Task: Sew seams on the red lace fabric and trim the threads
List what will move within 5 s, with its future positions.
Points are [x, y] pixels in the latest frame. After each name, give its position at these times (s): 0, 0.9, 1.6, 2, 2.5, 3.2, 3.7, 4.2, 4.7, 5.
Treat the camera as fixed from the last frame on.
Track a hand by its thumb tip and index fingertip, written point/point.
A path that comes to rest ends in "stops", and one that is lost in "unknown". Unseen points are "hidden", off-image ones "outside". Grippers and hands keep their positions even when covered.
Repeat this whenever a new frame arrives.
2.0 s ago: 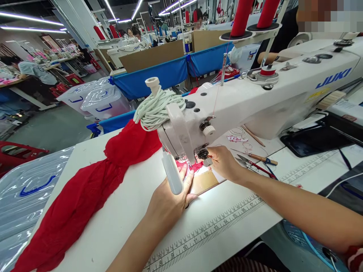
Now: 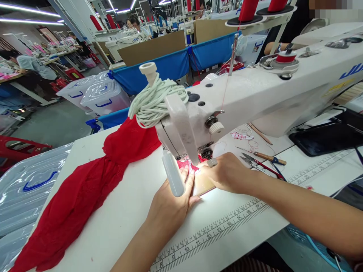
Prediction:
red lace fabric piece: [188, 164] [186, 164] [186, 165] [186, 164] [186, 163] [183, 159] [174, 166] [161, 199] [158, 241] [171, 263]
left hand: [200, 197]/[192, 173] [198, 195]/[189, 171] [198, 194]/[191, 170] [196, 191]/[190, 169] [194, 188]/[190, 168] [194, 187]/[187, 164] [201, 210]/[185, 189] [160, 205]/[158, 196] [176, 200]/[169, 203] [191, 218]/[174, 208]
right hand: [215, 173]/[213, 177] [216, 172]/[213, 177] [216, 172]/[208, 173] [213, 171]/[208, 172] [213, 169]/[210, 173] [211, 165]/[208, 169] [209, 162]/[206, 167] [213, 163]/[209, 168] [195, 211]/[187, 196] [189, 213]/[194, 216]

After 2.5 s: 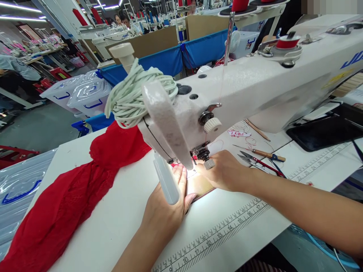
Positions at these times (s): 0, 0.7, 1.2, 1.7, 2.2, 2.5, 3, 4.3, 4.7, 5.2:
red lace fabric piece: [181, 165] [179, 160] [169, 169] [155, 206] [152, 256] outside outside outside [183, 260] [204, 248]
red-handled thread snips: [261, 164] [261, 164] [261, 164] [261, 164] [261, 164] [261, 164] [258, 163] [201, 194] [213, 196] [218, 206]
left hand: [191, 191]/[186, 169] [191, 191]/[182, 166] [200, 215]/[181, 193] [154, 213]/[152, 203] [171, 207]/[164, 211] [188, 229]/[168, 218] [190, 205]/[175, 208] [191, 211]/[173, 226] [187, 202]/[182, 201] [190, 207]/[181, 218]
right hand: [211, 170]/[208, 174] [209, 166]/[205, 170] [206, 163]/[204, 168] [211, 163]/[206, 169] [192, 219]/[184, 202] [186, 223]/[191, 226] [268, 163]/[265, 163] [204, 205]/[200, 208] [202, 218]/[209, 206] [217, 211]/[205, 208]

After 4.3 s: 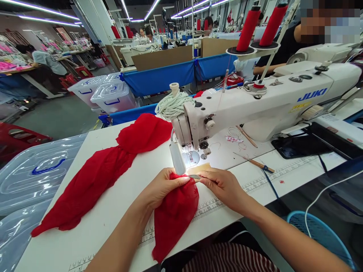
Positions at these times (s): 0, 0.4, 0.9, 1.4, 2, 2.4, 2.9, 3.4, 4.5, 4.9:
red lace fabric piece: [176, 212] [183, 207] [197, 200] [200, 204] [202, 203] [202, 203] [204, 203] [204, 202] [204, 184] [217, 178]
red-handled thread snips: [198, 178] [207, 181] [209, 186] [201, 180] [209, 176] [198, 178] [202, 176] [202, 173] [220, 180] [199, 201]
left hand: [191, 179]/[178, 189] [190, 172]/[185, 175] [191, 175]/[184, 184] [194, 177]/[190, 191] [191, 174]/[177, 191] [190, 174]/[178, 193] [190, 174]/[179, 194] [190, 174]/[176, 193] [197, 176]/[197, 185] [195, 179]/[197, 186]
right hand: [200, 177]/[197, 183] [197, 186]/[203, 182] [208, 183]/[200, 179] [201, 177]/[195, 177] [207, 180]/[205, 175] [202, 178]/[203, 173] [205, 176]/[202, 174] [205, 173]/[203, 173] [219, 177]/[217, 175] [207, 193]/[196, 180]

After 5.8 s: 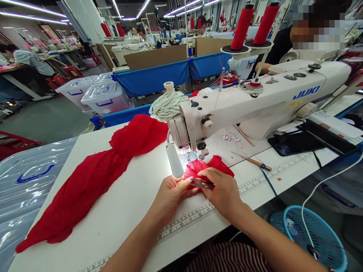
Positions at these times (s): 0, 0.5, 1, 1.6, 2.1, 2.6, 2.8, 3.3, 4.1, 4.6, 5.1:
red lace fabric piece: [205, 169] [203, 174] [200, 171] [201, 172] [203, 175] [220, 219] [215, 231] [120, 162] [140, 136] stops
red lace fabric piece: hidden hidden hidden hidden hidden hidden hidden hidden [60, 203] [72, 195] [26, 204]
red-handled thread snips: [202, 184] [208, 173] [206, 175] [201, 177] [226, 170] [233, 206] [239, 234] [202, 208] [205, 196] [233, 161] [238, 163]
left hand: [196, 177]/[202, 180] [195, 176]/[205, 178] [194, 175]/[198, 182] [195, 175]/[203, 178] [196, 177]/[204, 183] [197, 234]/[211, 214] outside/[218, 227] [86, 145]/[101, 137] [75, 176]/[67, 175] [61, 189]/[66, 194] [5, 169]/[26, 177]
right hand: [203, 182]/[200, 179] [208, 174]/[203, 172] [209, 178]/[203, 169] [205, 178]/[201, 172] [211, 170]/[206, 159] unknown

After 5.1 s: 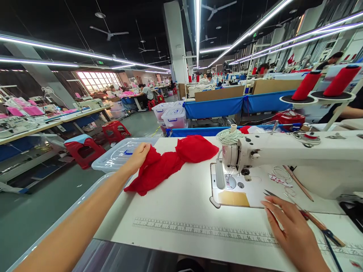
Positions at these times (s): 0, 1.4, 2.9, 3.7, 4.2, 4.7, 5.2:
red lace fabric piece: [147, 162] [215, 201] [215, 213] [228, 206] [238, 201] [239, 200] [228, 230]
left hand: [152, 144]/[152, 150] [211, 180]/[209, 182] [221, 184]/[218, 185] [218, 185]/[217, 189] [225, 191]/[222, 187] unknown
right hand: [269, 212]/[263, 203] [244, 192]/[245, 181] [238, 195]/[237, 184] [250, 190]/[249, 188] [262, 186]/[265, 187] [258, 187]/[259, 185] [229, 205]/[227, 204]

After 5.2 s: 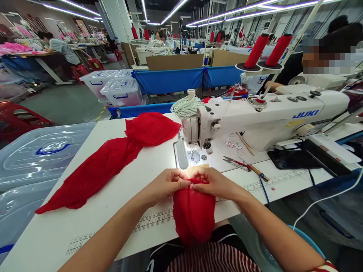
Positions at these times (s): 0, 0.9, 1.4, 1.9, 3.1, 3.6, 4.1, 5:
red lace fabric piece: [194, 210] [205, 195] [203, 196] [199, 198] [193, 199] stops
red-handled thread snips: [237, 163] [238, 164] [239, 165] [210, 179] [199, 177] [201, 176] [201, 176] [201, 171]
left hand: [193, 179]/[188, 183] [192, 172]/[178, 175] [191, 172]/[181, 175] [193, 170]/[184, 179] stops
right hand: [194, 186]/[191, 185] [223, 166]/[220, 164] [235, 164]/[233, 167] [205, 182]/[206, 188] [199, 184]/[198, 187] [200, 183]/[199, 187] [200, 181]/[198, 185] [204, 172]/[201, 183]

